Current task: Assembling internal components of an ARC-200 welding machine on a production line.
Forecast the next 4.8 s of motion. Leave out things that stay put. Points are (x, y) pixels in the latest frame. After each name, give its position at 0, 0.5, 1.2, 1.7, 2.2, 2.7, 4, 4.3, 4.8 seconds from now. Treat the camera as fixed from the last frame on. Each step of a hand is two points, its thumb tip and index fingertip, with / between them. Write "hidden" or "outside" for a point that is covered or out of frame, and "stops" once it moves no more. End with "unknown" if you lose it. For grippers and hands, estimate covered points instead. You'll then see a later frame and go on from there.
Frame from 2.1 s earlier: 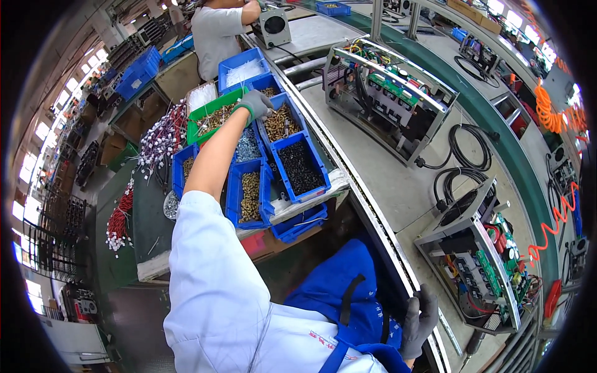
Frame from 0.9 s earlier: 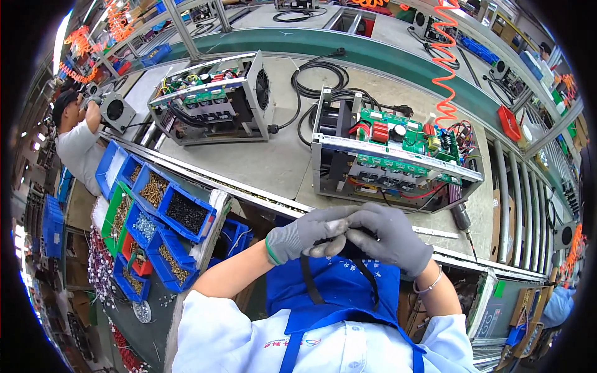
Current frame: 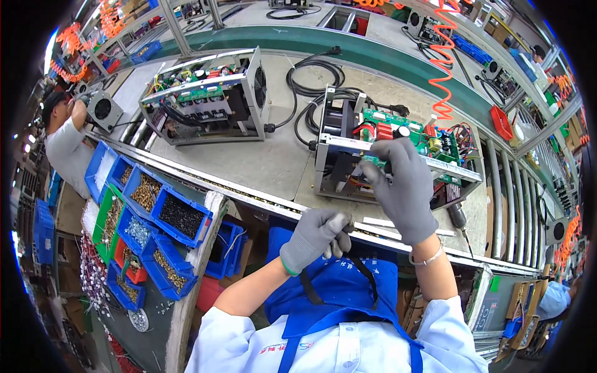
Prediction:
pneumatic screwdriver with orange hose: (457, 215) (457, 215) (457, 215) (457, 215) (448, 201) (473, 195) (495, 241) (495, 241) (492, 179)
small brass screw: hidden (441, 194) (435, 171) (431, 172) hidden hidden hidden hidden hidden
left hand: (347, 213)/(349, 229) (432, 197)/(429, 180) (430, 167)/(432, 154) (433, 169)/(433, 157) (418, 196)/(419, 169) (188, 222)/(186, 213) (329, 180)/(347, 185) (335, 177)/(348, 186) (351, 163)/(300, 138)
right hand: (369, 167)/(379, 156) (441, 204)/(443, 196) (433, 176)/(435, 182) (435, 180)/(436, 191) (447, 217)/(454, 195) (470, 184)/(469, 189) (483, 245)/(514, 182) (482, 242)/(516, 180) (479, 171)/(495, 104)

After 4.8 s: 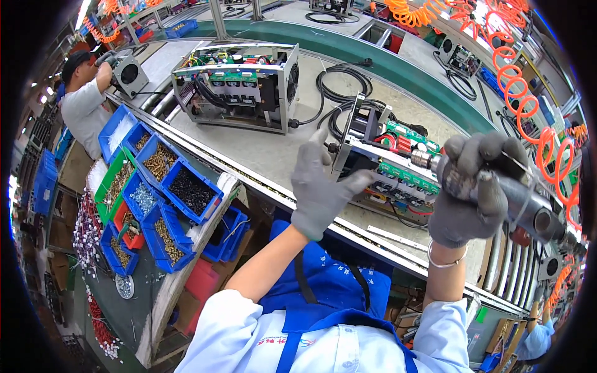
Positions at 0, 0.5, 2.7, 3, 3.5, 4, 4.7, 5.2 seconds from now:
open ARC-200 welding machine with purple front: (403, 163) (406, 167) (407, 168) (407, 168) (407, 168) (407, 168) (413, 173) (414, 173)
pneumatic screwdriver with orange hose: (499, 194) (478, 148) (395, 63) (424, 63) (522, 300) (515, 324) (562, 255) (567, 201)
left hand: (372, 167)/(329, 136) (382, 167)/(350, 110) (318, 180)/(325, 178) (333, 175)/(340, 177) (414, 209)/(419, 221) (480, 212)/(478, 211) (474, 192)/(475, 191) (475, 195)/(477, 192)
right hand: (488, 187)/(509, 133) (456, 139)/(467, 86) (381, 25)/(379, 32) (425, 17)/(405, 15) (511, 302)/(539, 272) (516, 328)/(535, 315) (567, 242)/(573, 221) (553, 187)/(555, 169)

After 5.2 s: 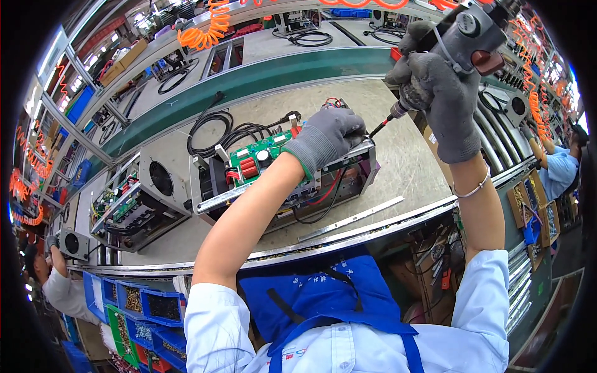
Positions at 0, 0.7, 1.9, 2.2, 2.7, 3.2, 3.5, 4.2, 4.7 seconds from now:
open ARC-200 welding machine with purple front: (285, 174) (284, 173) (266, 180) stops
pneumatic screwdriver with orange hose: (448, 54) (386, 45) (405, 40) (380, 107) (288, 269) (333, 267) (363, 268) (360, 258) (350, 267)
left hand: (359, 139)/(360, 134) (365, 150)/(361, 136) (372, 110)/(370, 85) (359, 172)/(347, 126) (205, 278)/(201, 262) (152, 325)/(148, 321) (143, 327)/(142, 327) (106, 305)/(111, 301) (219, 150)/(233, 153)
right hand: (418, 57)/(406, 35) (363, 50)/(348, 34) (388, 33)/(372, 25) (360, 146)/(349, 115) (309, 274)/(299, 274) (360, 276)/(322, 265) (384, 289)/(349, 255) (373, 284)/(349, 248) (358, 293)/(339, 260)

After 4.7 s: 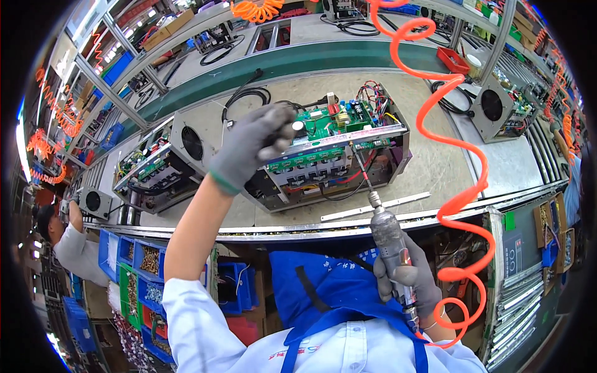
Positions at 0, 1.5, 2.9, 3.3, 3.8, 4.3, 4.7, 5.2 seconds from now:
open ARC-200 welding machine with purple front: (319, 149) (312, 148) (309, 156) (314, 156) (310, 160) (309, 163) (313, 162) (320, 151)
pneumatic screwdriver with orange hose: (392, 247) (381, 254) (315, 262) (317, 262) (299, 268) (275, 277) (271, 281) (464, 243)
left hand: (278, 108)/(289, 116) (338, 137)/(351, 133) (255, 150)/(266, 144) (261, 152)/(270, 146) (253, 155)/(267, 145) (251, 152)/(267, 143) (250, 151)/(267, 144) (244, 156)/(259, 145)
right hand: (397, 274)/(380, 240) (374, 281)/(376, 238) (311, 290)/(315, 239) (310, 287)/(314, 237) (302, 281)/(295, 256) (279, 279)/(271, 266) (278, 279)/(269, 275) (465, 224)/(456, 225)

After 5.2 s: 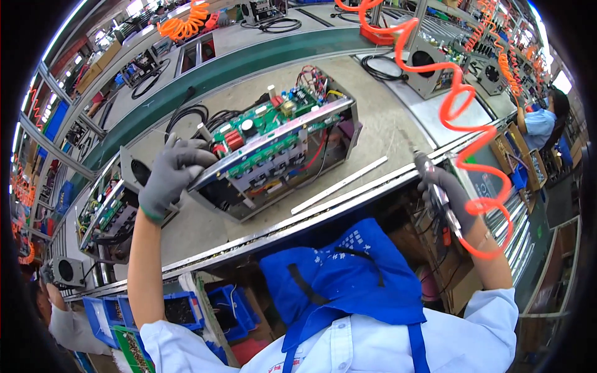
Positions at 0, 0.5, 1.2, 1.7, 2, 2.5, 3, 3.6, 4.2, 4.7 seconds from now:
open ARC-200 welding machine with purple front: (272, 147) (271, 147) (276, 125) (278, 117) (288, 120) (281, 131) (287, 127) stops
pneumatic screwdriver with orange hose: (437, 191) (445, 138) (441, 129) stops
black cable with white connector: hidden hidden hidden (343, 163) (343, 163) (343, 163) (343, 163) (345, 169) (322, 133) (317, 143)
left hand: (199, 171)/(211, 157) (191, 171)/(167, 162) (193, 100)/(183, 112) (295, 42)/(277, 53) (334, 49)/(323, 53) (286, 164)/(228, 116) (298, 164)/(279, 142) (336, 170)/(335, 156) (284, 121)/(272, 99) (267, 120)/(257, 106)
right hand: (432, 173)/(423, 178) (434, 132)/(440, 126) (351, 87)/(338, 92) (291, 211)/(292, 146) (273, 227)/(260, 175) (348, 107)/(350, 108) (363, 153)/(362, 143) (358, 165)/(356, 149) (325, 131)/(319, 137) (324, 140)/(318, 142)

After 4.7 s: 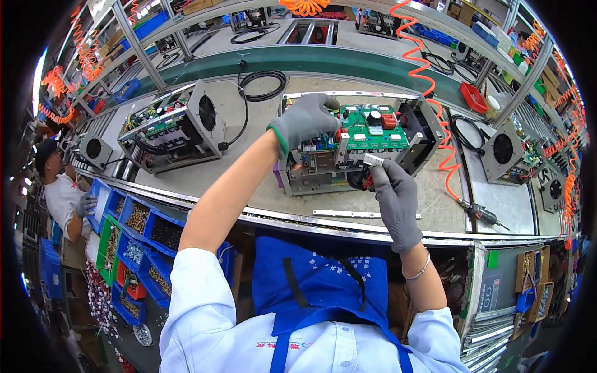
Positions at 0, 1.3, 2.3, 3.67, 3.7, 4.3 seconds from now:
black cable with white connector: (369, 168) (335, 178) (334, 180) (368, 157) (368, 156) (363, 155)
left hand: (338, 127)/(336, 110) (328, 116)/(323, 95) (311, 114)/(315, 99) (364, 171)/(353, 157) (365, 171)/(353, 156) (357, 188)/(344, 175)
right hand: (375, 168)/(370, 168) (344, 181)/(344, 181) (344, 182)/(342, 181) (343, 138)/(361, 135) (342, 138)/(361, 135) (332, 133)/(356, 131)

